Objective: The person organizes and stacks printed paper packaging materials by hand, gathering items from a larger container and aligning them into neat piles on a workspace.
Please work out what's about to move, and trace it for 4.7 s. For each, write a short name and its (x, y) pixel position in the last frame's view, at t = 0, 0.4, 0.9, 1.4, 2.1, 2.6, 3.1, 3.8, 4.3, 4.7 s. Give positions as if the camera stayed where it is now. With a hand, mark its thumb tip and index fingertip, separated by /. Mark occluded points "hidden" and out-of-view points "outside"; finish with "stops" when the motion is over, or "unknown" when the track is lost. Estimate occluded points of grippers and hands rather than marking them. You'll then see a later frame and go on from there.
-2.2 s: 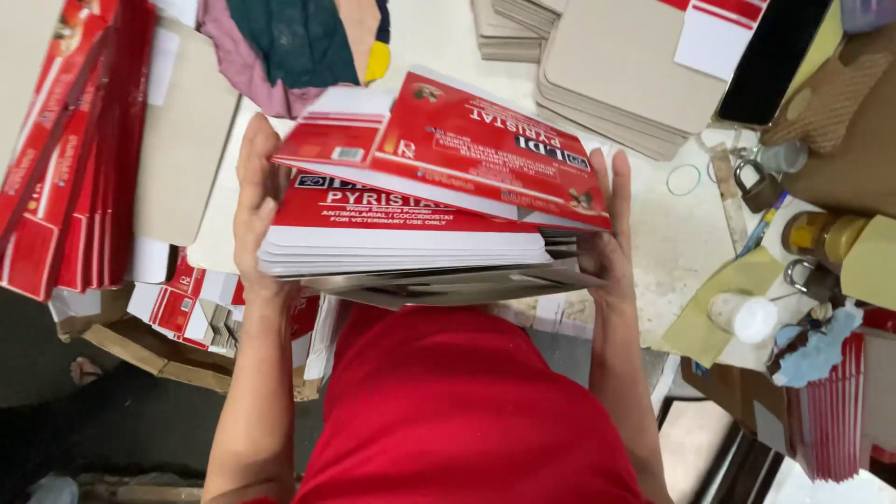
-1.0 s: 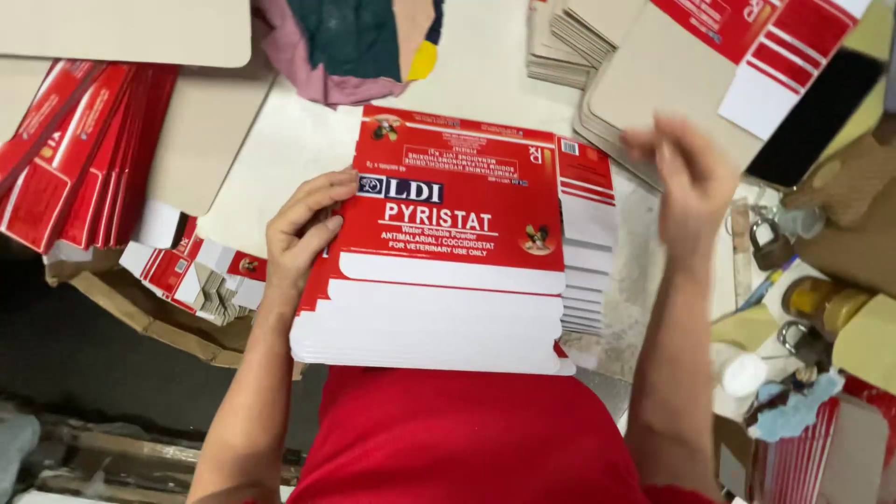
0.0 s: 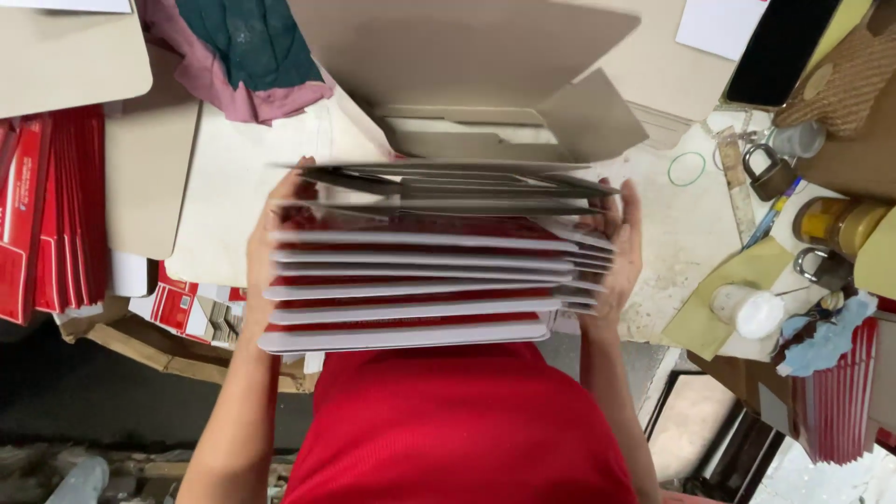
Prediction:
stack of red Pyristat cartons: (434, 238) (436, 241) (439, 243) (441, 240) (442, 245) (450, 230) (443, 227) (456, 234) (448, 212) (457, 177)
left hand: (288, 205)/(299, 161) (278, 191)/(299, 155) (312, 217)/(302, 165) (301, 234)/(307, 192) (305, 235)/(320, 202) (285, 247)/(316, 202) (282, 253)/(327, 213) (359, 365)/(320, 225) (355, 318)/(339, 235) (388, 312)/(307, 197)
right hand: (624, 224)/(640, 185) (611, 250)/(650, 212) (614, 260)/(649, 225) (612, 259)/(638, 227) (605, 258)/(624, 229) (597, 263)/(621, 226) (596, 272)/(622, 232) (585, 279)/(616, 236) (595, 287)/(617, 242) (630, 276)/(660, 230)

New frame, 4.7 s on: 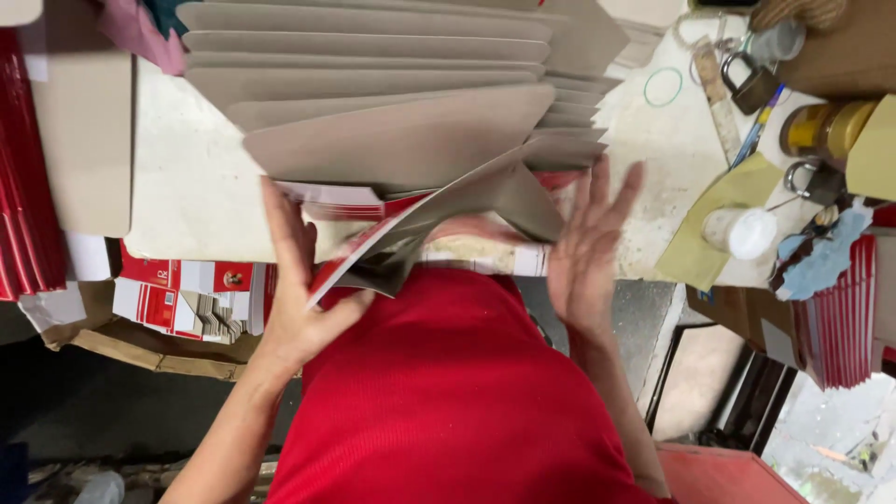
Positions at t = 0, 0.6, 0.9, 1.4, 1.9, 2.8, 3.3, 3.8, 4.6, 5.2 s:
stack of red Pyristat cartons: (413, 140) (414, 109) (434, 200) (488, 252) (603, 255) (627, 479) (705, 402) (725, 311) (766, 322) outside
left hand: (363, 291)/(257, 182) (280, 89)/outside (280, 140)/(285, 74) (367, 220)/(367, 149) (521, 256)/(529, 234) (704, 351)/(761, 334) (719, 265)/(741, 273) (782, 285)/(788, 282) (712, 321)/(771, 312) (815, 325)/(851, 317)
right hand: (612, 221)/(644, 169) (547, 63)/outside (617, 215)/(573, 169) (546, 292)/(644, 246) (667, 381)/(668, 331) (620, 443)/(633, 429) (693, 394)/(704, 374) (713, 339)/(696, 313) (725, 368)/(726, 392) (893, 424)/outside

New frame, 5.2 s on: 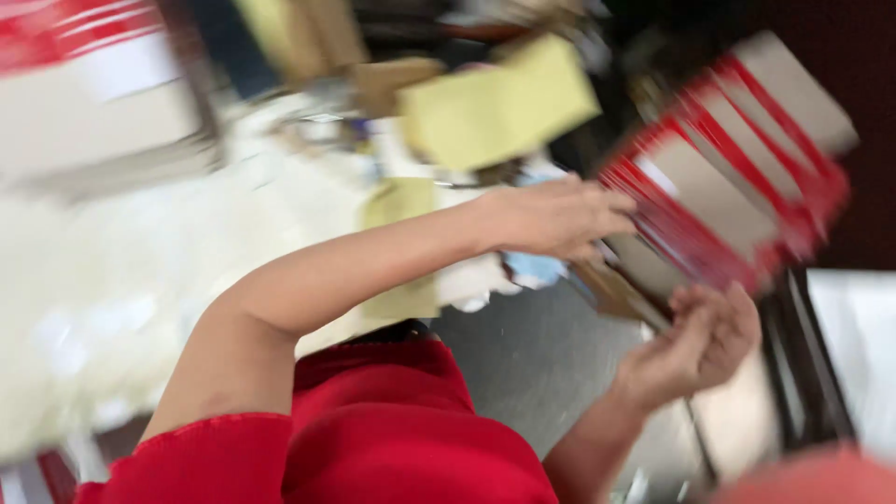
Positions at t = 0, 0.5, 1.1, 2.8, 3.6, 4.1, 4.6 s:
stack of red Pyristat cartons: hidden hidden outside outside outside outside (4, 425)
left hand: (584, 256)/(613, 228) outside outside outside outside outside outside
right hand: (708, 305)/(738, 292) (107, 346)/(85, 335) outside outside outside (102, 312)/(120, 284) (148, 316)/(151, 295)

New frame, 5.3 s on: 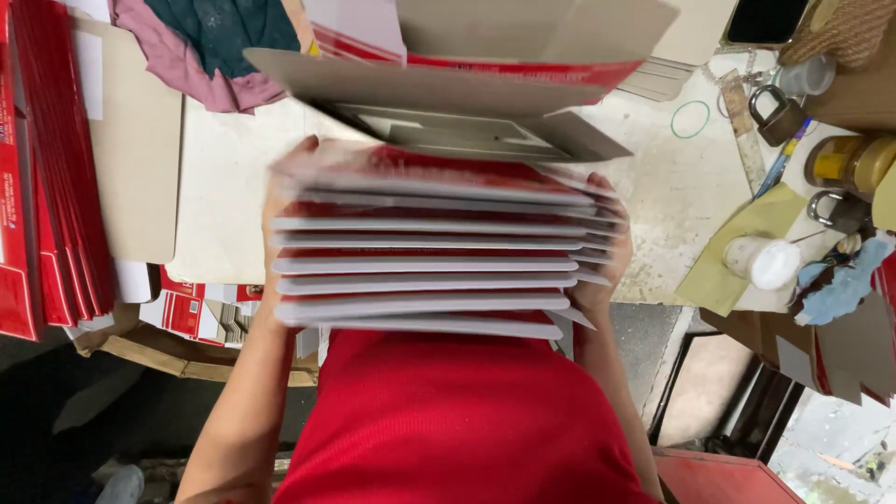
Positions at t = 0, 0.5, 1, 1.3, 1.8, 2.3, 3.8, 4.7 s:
stack of red Pyristat cartons: (441, 217) (444, 224) (448, 214) (441, 203) (443, 200) (452, 175) (457, 76) (542, 331)
left hand: (288, 178)/(299, 136) (302, 183)/(313, 150) (306, 214)/(315, 173) (332, 215)/(308, 164) (319, 230)/(329, 206) (280, 236)/(310, 198) (358, 2)/outside (515, 364)/(527, 320)
right hand: (615, 225)/(606, 179) (588, 225)/(594, 187) (616, 224)/(594, 198) (614, 225)/(588, 210) (623, 239)/(592, 212) (632, 254)/(592, 228) (601, 86)/(642, 66) (610, 332)/(625, 316)

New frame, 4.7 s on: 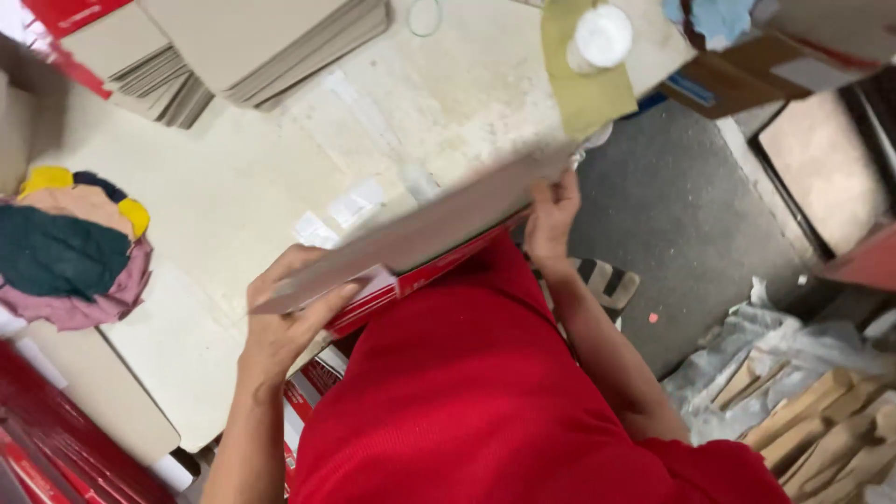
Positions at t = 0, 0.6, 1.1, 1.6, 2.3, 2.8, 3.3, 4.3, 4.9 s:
stack of red Pyristat cartons: hidden hidden outside (746, 34) (727, 43) (727, 36) outside hidden hidden
stack of red Pyristat cartons: (413, 245) outside outside outside (779, 38) (750, 56) outside stops
stack of red Pyristat cartons: (63, 441) (63, 441) (63, 441) (63, 441) (63, 441) (63, 441) (63, 441) (63, 441) outside
left hand: (356, 296)/(340, 256) (859, 167)/(852, 139) (696, 20)/outside (704, 46)/(718, 37) (685, 38)/(693, 42) (685, 43)/(701, 43) (728, 19)/outside outside outside
right hand: (535, 182)/(546, 155) (851, 211)/(822, 151) (880, 290)/(876, 270) (827, 240)/(878, 234) (723, 69)/(735, 34) (691, 103)/(715, 50) (714, 97)/(743, 49) (228, 412)/(215, 403) (213, 384)/(210, 369)

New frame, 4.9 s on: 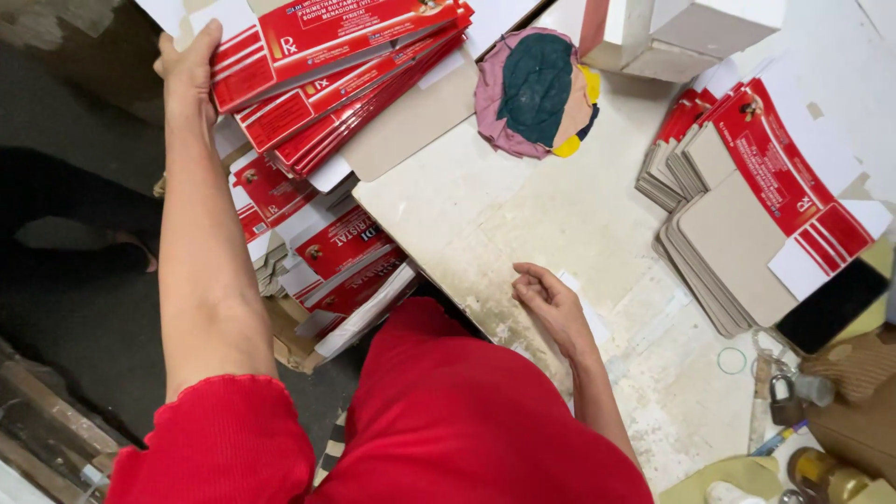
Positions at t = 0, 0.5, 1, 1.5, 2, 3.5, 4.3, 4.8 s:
stack of red Pyristat cartons: (336, 49) (355, 66) (440, 136) (705, 348) (627, 339) (636, 318) (648, 309) (642, 308)
left hand: (206, 25)/(170, 27) (235, 71)/(208, 49) (397, 195)/(374, 171) (647, 302)/(679, 288) (679, 240)/(672, 225) (623, 238)/(621, 225) (611, 262)/(613, 233) (606, 268)/(601, 242)
right hand: (520, 284)/(515, 266) (423, 90)/(463, 82) (475, 136)/(485, 110) (884, 436)/outside (796, 450)/(772, 396) (728, 432)/(737, 415) (715, 431)/(727, 419) (704, 433)/(713, 421)

